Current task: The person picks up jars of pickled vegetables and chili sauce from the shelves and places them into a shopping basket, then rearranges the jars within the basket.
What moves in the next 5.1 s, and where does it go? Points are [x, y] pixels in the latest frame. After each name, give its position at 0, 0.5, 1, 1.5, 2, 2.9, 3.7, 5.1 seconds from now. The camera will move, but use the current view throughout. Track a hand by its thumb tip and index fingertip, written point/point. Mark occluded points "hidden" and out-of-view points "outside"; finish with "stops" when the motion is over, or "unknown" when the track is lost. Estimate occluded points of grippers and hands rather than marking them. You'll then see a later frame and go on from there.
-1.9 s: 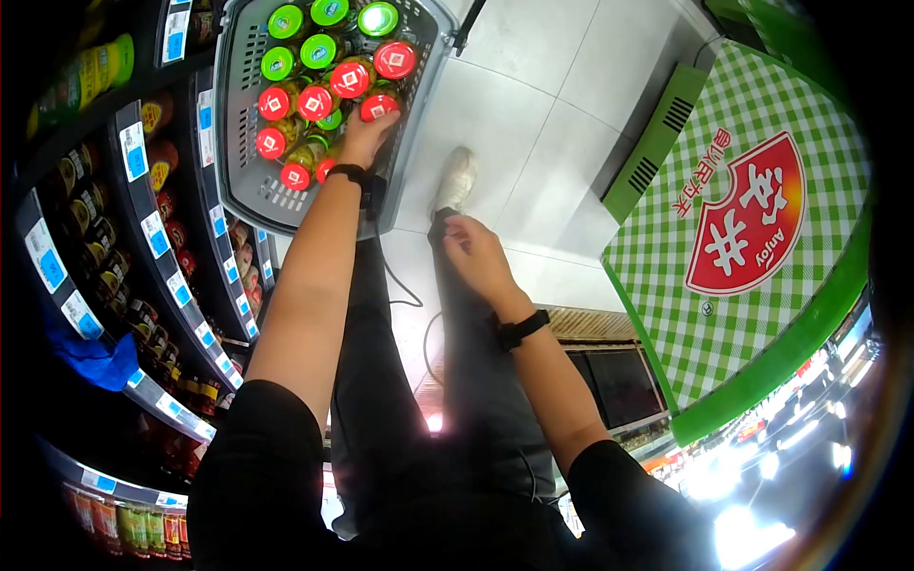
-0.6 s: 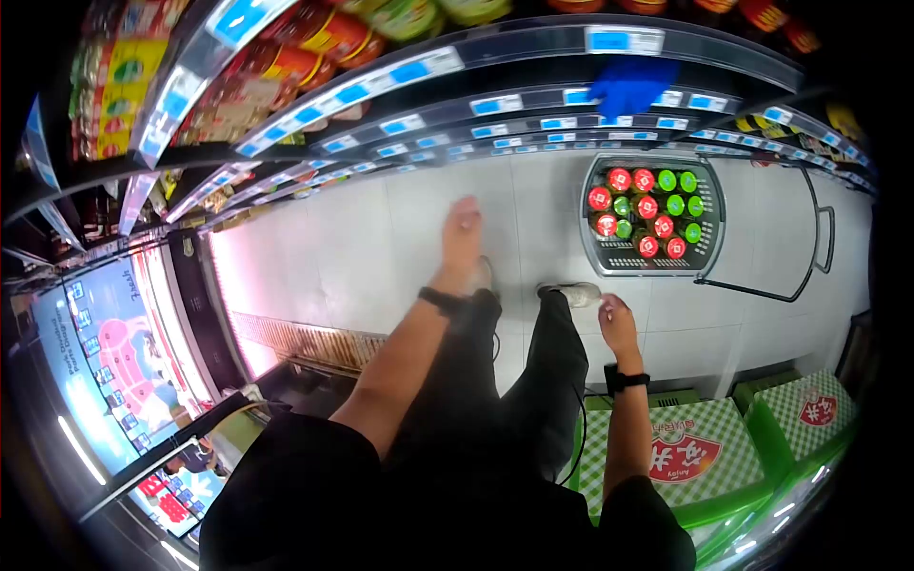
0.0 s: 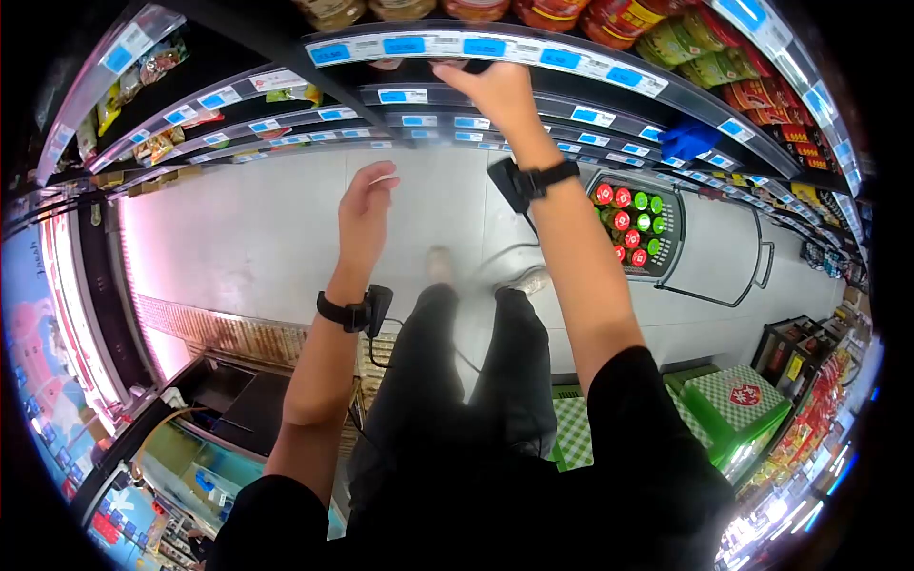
red-lidded chili sauce jar: hidden [475, 65] [562, 189] [604, 269] [630, 300] [634, 240] [616, 230] [608, 224]
red-lidded chili sauce jar: [386, 64] [376, 65] [390, 66] [403, 68] [512, 182] [646, 234] [635, 227] [631, 229]
left hand: [384, 188]/[388, 165] [408, 84]/[359, 56] [390, 51]/[370, 36] [424, 73]/[382, 53] [495, 198]/[475, 151] [627, 251]/[624, 204] [617, 246]/[620, 202] [612, 248]/[617, 205]
right hand: [437, 74]/[455, 48] [443, 64]/[456, 55] [551, 203]/[593, 190] [590, 276]/[620, 275] [619, 296]/[637, 304] [620, 241]/[637, 246] [604, 228]/[619, 237] [599, 217]/[609, 231]

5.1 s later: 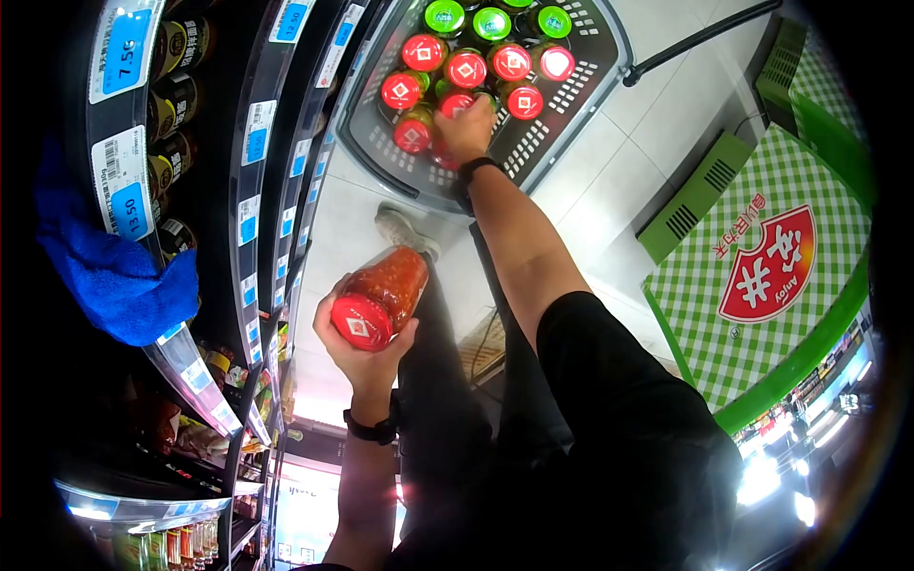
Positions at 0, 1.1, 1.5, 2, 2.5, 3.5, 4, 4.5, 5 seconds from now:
red-lidded chili sauce jar: [380, 298] [395, 249] [476, 197] [494, 153] [486, 128] stops
left hand: [413, 321]/[333, 289] [427, 274]/[356, 237] [483, 213]/[480, 176] [482, 169]/[487, 128] [431, 185]/[438, 164] [433, 188]/[439, 171] [418, 201]/[421, 189] [407, 221]/[410, 210] [393, 237]/[396, 226]
right hand: [438, 115]/[474, 101] [440, 114]/[478, 98] [506, 160]/[471, 176] [521, 133]/[492, 127] [510, 111]/[488, 110] [514, 114]/[483, 112] [514, 130]/[491, 130] [502, 124]/[496, 132] [490, 110]/[487, 115]

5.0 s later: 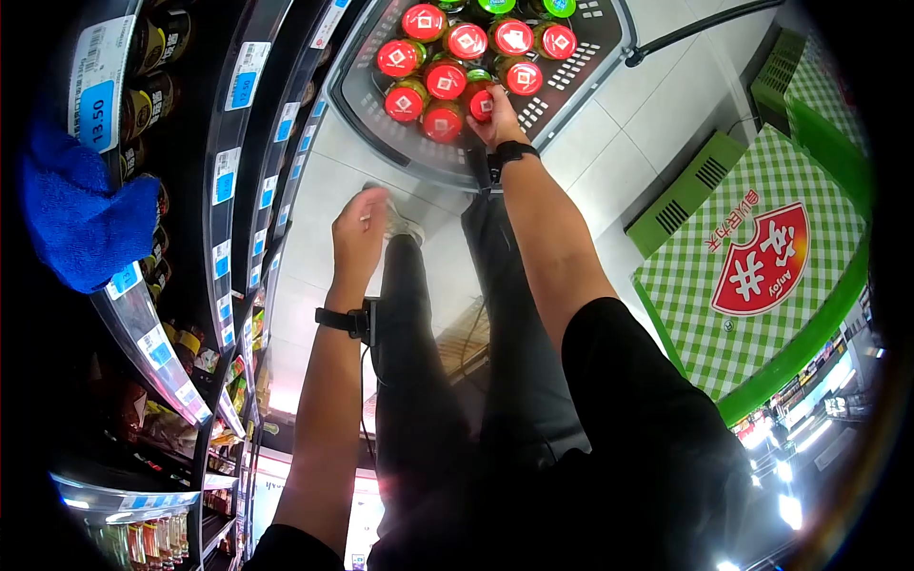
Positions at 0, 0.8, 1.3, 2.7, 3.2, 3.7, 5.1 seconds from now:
left hand: [381, 203]/[384, 192] [386, 207]/[390, 197] [387, 207]/[391, 197] [296, 447]/[295, 429] [329, 511]/[319, 504] [346, 502]/[341, 497] [154, 401]/[145, 399]

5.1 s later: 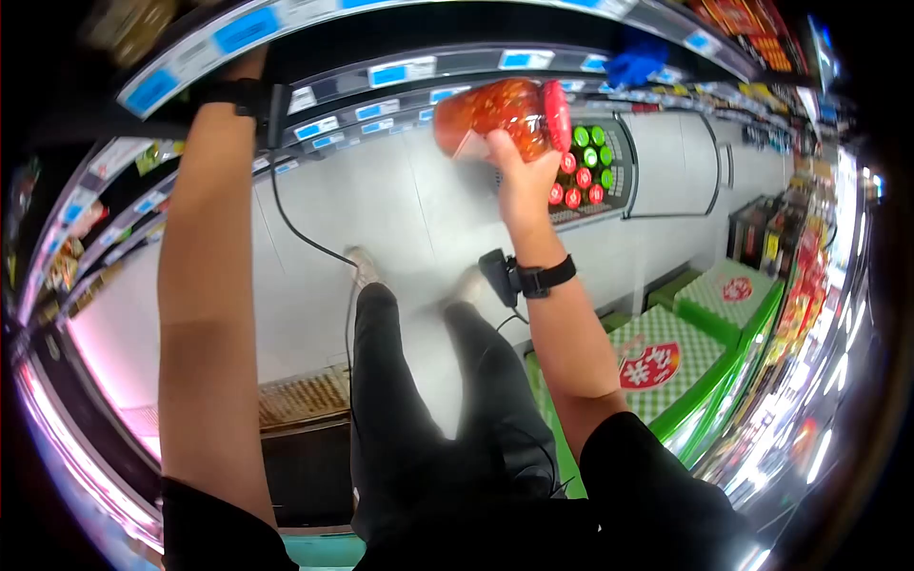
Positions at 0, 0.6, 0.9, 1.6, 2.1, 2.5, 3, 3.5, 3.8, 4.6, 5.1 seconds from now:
red-lidded chili sauce jar: [503, 121] [584, 265] [600, 272] [650, 229] [643, 165] [634, 161] [631, 159] [629, 158] [628, 157] stops
red-lidded chili sauce jar: hidden hidden [276, 52] [601, 177] [628, 136] [621, 137] [615, 135] stops
left hand: [265, 24]/[249, 11] [255, 15]/[236, 5] [306, 54]/[272, 21] [593, 203]/[595, 149] [627, 151]/[628, 126] [616, 151]/[620, 123] [613, 149]/[610, 122] [611, 148]/[603, 124] [603, 146]/[594, 129] [533, 93]/[539, 90] outside
right hand: [481, 133]/[519, 98] [551, 269]/[580, 253] [568, 272]/[591, 265] [625, 223]/[639, 229] [622, 159]/[640, 166] [615, 154]/[630, 165] [613, 156]/[623, 160] [611, 156]/[622, 160] [610, 160]/[619, 161] [570, 165]/[567, 158] [458, 20]/outside

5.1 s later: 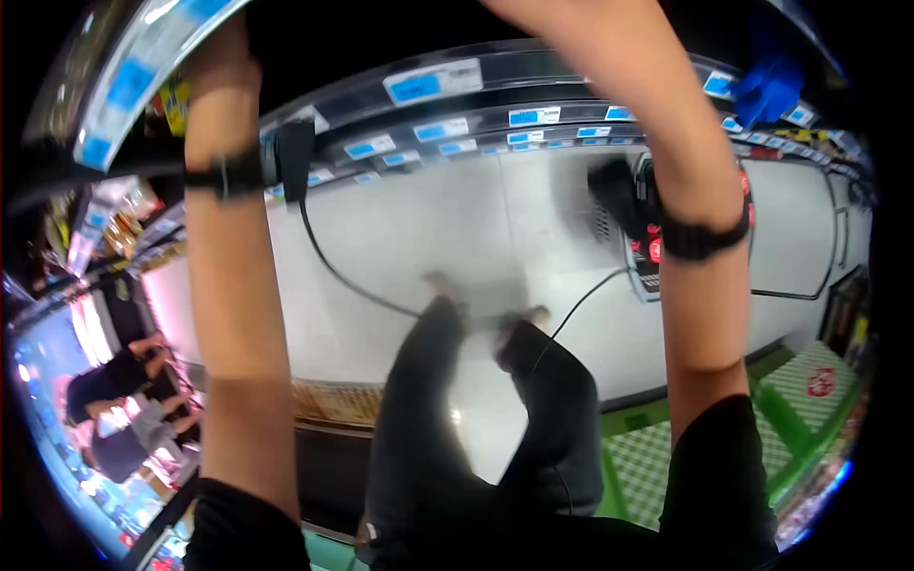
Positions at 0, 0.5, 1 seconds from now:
left hand: [227, 12]/[217, 4] [249, 11]/[240, 4] [263, 1]/outside

